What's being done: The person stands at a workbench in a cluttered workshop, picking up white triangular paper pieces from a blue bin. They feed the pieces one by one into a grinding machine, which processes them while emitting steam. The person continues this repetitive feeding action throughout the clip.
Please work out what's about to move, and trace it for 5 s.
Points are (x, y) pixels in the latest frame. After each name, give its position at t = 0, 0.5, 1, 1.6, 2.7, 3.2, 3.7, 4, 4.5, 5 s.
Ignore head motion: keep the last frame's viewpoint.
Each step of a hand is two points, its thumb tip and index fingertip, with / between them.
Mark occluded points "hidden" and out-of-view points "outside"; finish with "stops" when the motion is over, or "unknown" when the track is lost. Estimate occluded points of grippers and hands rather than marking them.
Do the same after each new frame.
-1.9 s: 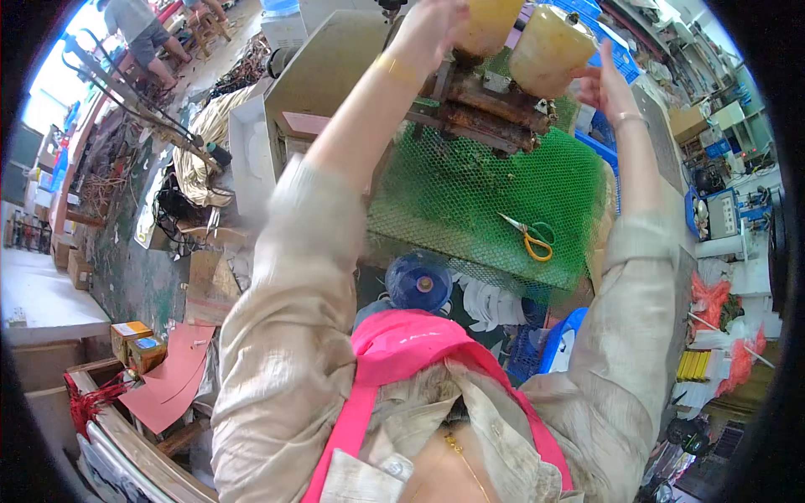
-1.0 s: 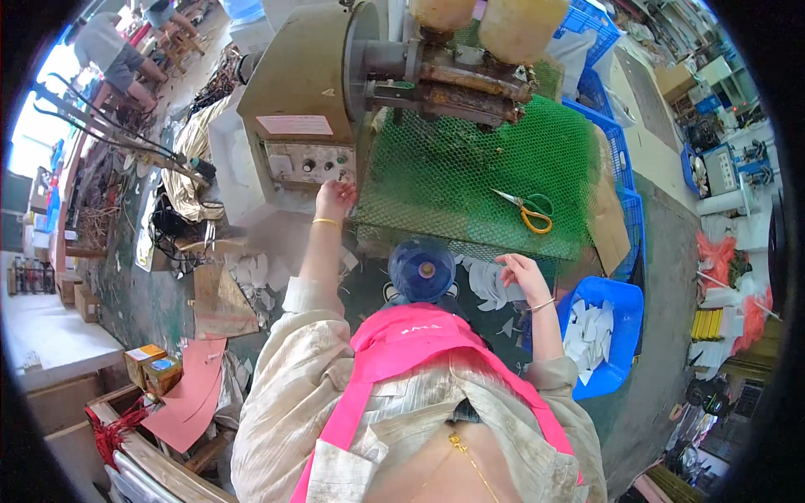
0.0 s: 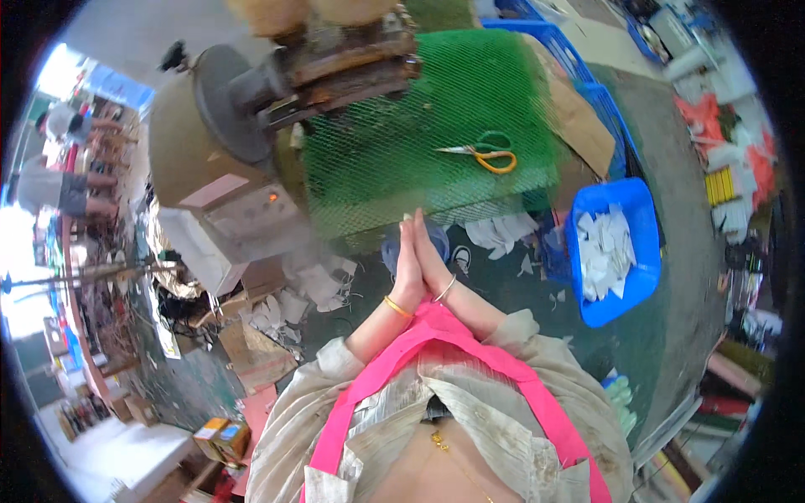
scissors with orange and green handles: (483, 152) (483, 152) (472, 151) (422, 198) (334, 205) (334, 205) (334, 205) (334, 205) hidden hidden
left hand: (402, 227)/(412, 215) (461, 220)/(468, 209) (419, 328)/(414, 312) (394, 346)/(389, 336) (398, 343)/(398, 335) (389, 327)/(391, 320) (389, 310)/(390, 301) (421, 305)/(420, 297) (528, 305)/(523, 300) (536, 294)/(529, 293)
right hand: (427, 219)/(401, 210) (461, 250)/(466, 216) (478, 156)/(479, 142) (437, 204)/(438, 178) (421, 209)/(429, 182) (451, 203)/(449, 179) (475, 234)/(473, 216) (553, 281)/(555, 275) (608, 270)/(629, 258) (614, 266)/(621, 240)

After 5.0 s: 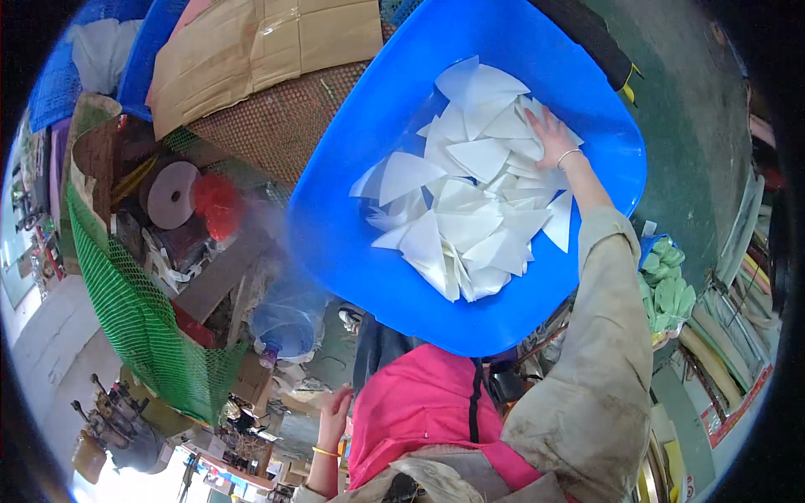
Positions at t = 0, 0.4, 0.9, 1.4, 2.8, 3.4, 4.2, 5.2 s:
large fanned stack of white triangular papers: (533, 123) (540, 114) (554, 225) (378, 373) (385, 386) (377, 368) (196, 393) (172, 407)
small stack of white triangular papers: hidden hidden hidden (545, 219) (549, 137) (594, 185) (178, 429) (163, 443)
left hand: (349, 398)/(350, 387) (354, 393)/(353, 380) (416, 364)/(409, 318) (367, 402)/(368, 356) (375, 409)/(375, 374) (367, 398)/(365, 362) (194, 412)/(190, 391) (170, 434)/(161, 409)
right hand: (541, 164)/(528, 108) (549, 131)/(541, 97) (565, 241)/(560, 196) (377, 397)/(358, 328) (543, 158)/(548, 120) (606, 199)/(617, 169) (185, 397)/(168, 380) (169, 410)/(160, 393)

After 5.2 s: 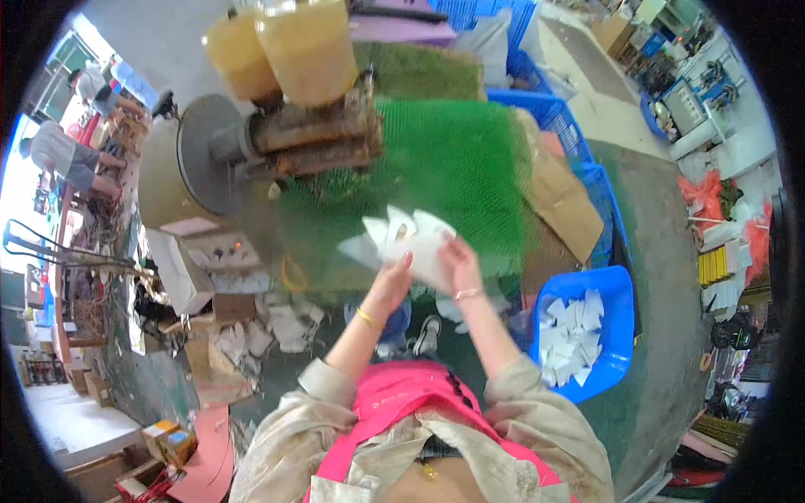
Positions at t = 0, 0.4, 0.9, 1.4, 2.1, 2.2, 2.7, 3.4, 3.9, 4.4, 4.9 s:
small stack of white triangular papers: (428, 249) (455, 252) (571, 283) (584, 277) (559, 291) (554, 297) (538, 315) (574, 324) (574, 324) (582, 316) (509, 301)
left hand: (407, 252)/(406, 232) (439, 245)/(409, 204) (488, 232)/(498, 208) (523, 247)/(517, 213) (497, 237)/(491, 211) (485, 240)/(479, 216) (478, 256)/(477, 242) (510, 257)/(514, 255) (523, 270)/(524, 262) (490, 288)/(486, 242) (424, 275)/(420, 257)
right hand: (442, 248)/(442, 233) (443, 260)/(435, 257) (489, 295)/(485, 283) (523, 257)/(502, 256) (499, 266)/(485, 257) (498, 276)/(488, 263) (502, 292)/(499, 280) (541, 302)/(541, 310) (580, 287)/(561, 288) (518, 268)/(506, 279) (471, 273)/(462, 281)

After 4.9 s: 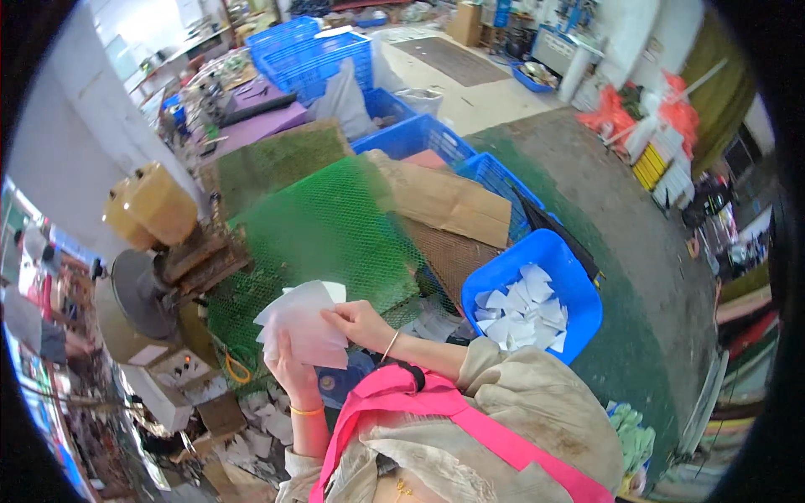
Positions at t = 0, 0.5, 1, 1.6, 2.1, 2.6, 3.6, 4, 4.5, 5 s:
small stack of white triangular papers: (306, 326) (281, 361) (270, 354) (238, 380) (226, 369) (223, 353) (230, 306) (229, 308) (237, 347) (261, 361)
single white triangular paper: hidden hidden hidden hidden hidden (224, 316) (221, 276) (229, 266) (215, 261) (201, 257)
left hand: (283, 331)/(280, 319) (254, 374)/(257, 360) (254, 367)/(254, 361) (210, 377)/(209, 355) (201, 362)/(202, 347) (197, 335)/(204, 331) (204, 302)/(209, 299) (203, 311)/(207, 308) (214, 343)/(219, 339) (241, 359)/(241, 358)
right hand: (324, 315)/(328, 324) (287, 342)/(288, 330) (284, 344)/(286, 347) (251, 365)/(250, 357) (239, 349)/(247, 350) (236, 325)/(243, 328) (230, 263)/(234, 278) (233, 269)/(238, 283) (329, 247)/(328, 262) (274, 220)/(273, 228)

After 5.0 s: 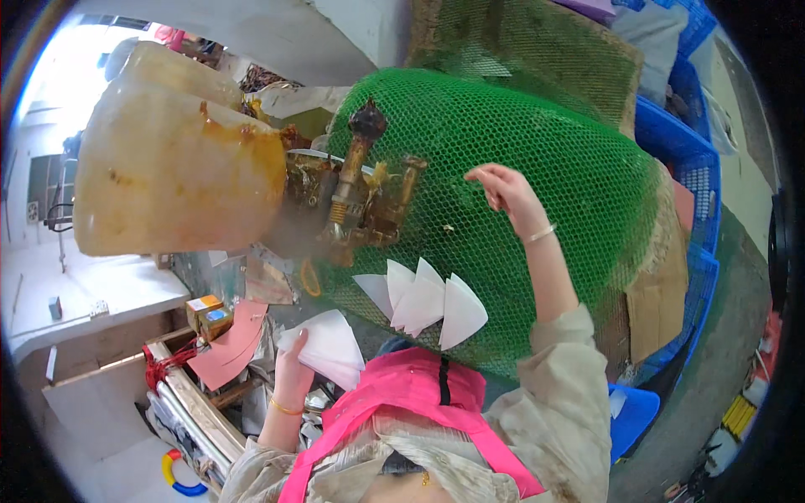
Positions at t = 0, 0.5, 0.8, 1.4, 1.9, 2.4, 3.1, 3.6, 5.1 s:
small stack of white triangular papers: (327, 347) (336, 355) (338, 356) (349, 357) (370, 353) (394, 350) (370, 357) (340, 374) (301, 356)
single white triangular paper: (321, 157) (324, 165) (333, 150) (464, 103) (575, 208) (619, 330) (443, 345) (495, 253) (442, 300)
left hand: (304, 333)/(308, 322) (312, 344)/(316, 335) (316, 345)/(322, 336) (326, 346)/(333, 336) (350, 340)/(355, 328) (375, 330)/(387, 320) (346, 340)/(356, 329) (314, 364)/(324, 352) (278, 345)/(288, 334)
right hand: (480, 171)/(469, 178) (353, 152)/(369, 175) (361, 132)/(362, 136) (499, 101)/(501, 106) (604, 225)/(612, 228) (643, 352)/(653, 355) (485, 334)/(492, 331) (517, 243)/(521, 231) (461, 323)/(471, 315)

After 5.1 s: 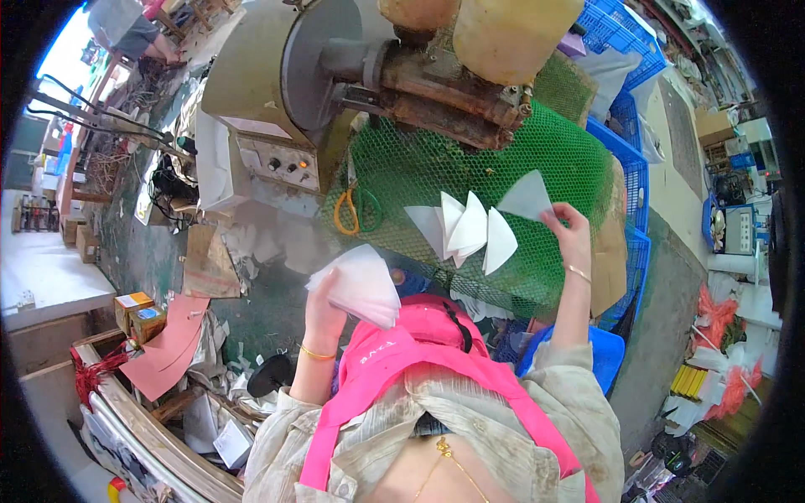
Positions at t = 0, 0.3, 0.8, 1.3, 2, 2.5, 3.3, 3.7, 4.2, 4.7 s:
small stack of white triangular papers: (360, 284) (359, 278) (354, 274) (393, 228) (396, 224) (410, 210) (421, 202) (414, 197) (412, 197) (402, 218)
single white triangular paper: (528, 199) (446, 142) (450, 121) hidden hidden hidden (520, 142) stops
single white triangular paper: hidden hidden hidden hidden hidden (419, 186) (428, 165) (430, 161) (439, 135) hidden
left hand: (331, 272)/(339, 262) (334, 263)/(343, 253) (328, 258)/(338, 249) (362, 214)/(369, 197) (367, 200)/(374, 188) (390, 189)/(390, 180) (396, 169)/(398, 162) (394, 158)/(399, 155) (390, 165)/(399, 156) (388, 178)/(395, 172)
right hand: (543, 214)/(545, 212) (486, 173)/(483, 174) (480, 144)/(473, 153) (451, 214)/(434, 223) (480, 170)/(469, 185) (457, 189)/(450, 196) (462, 179)/(455, 186) (472, 168)/(462, 177) (475, 163)/(465, 174) (448, 197)/(440, 206)

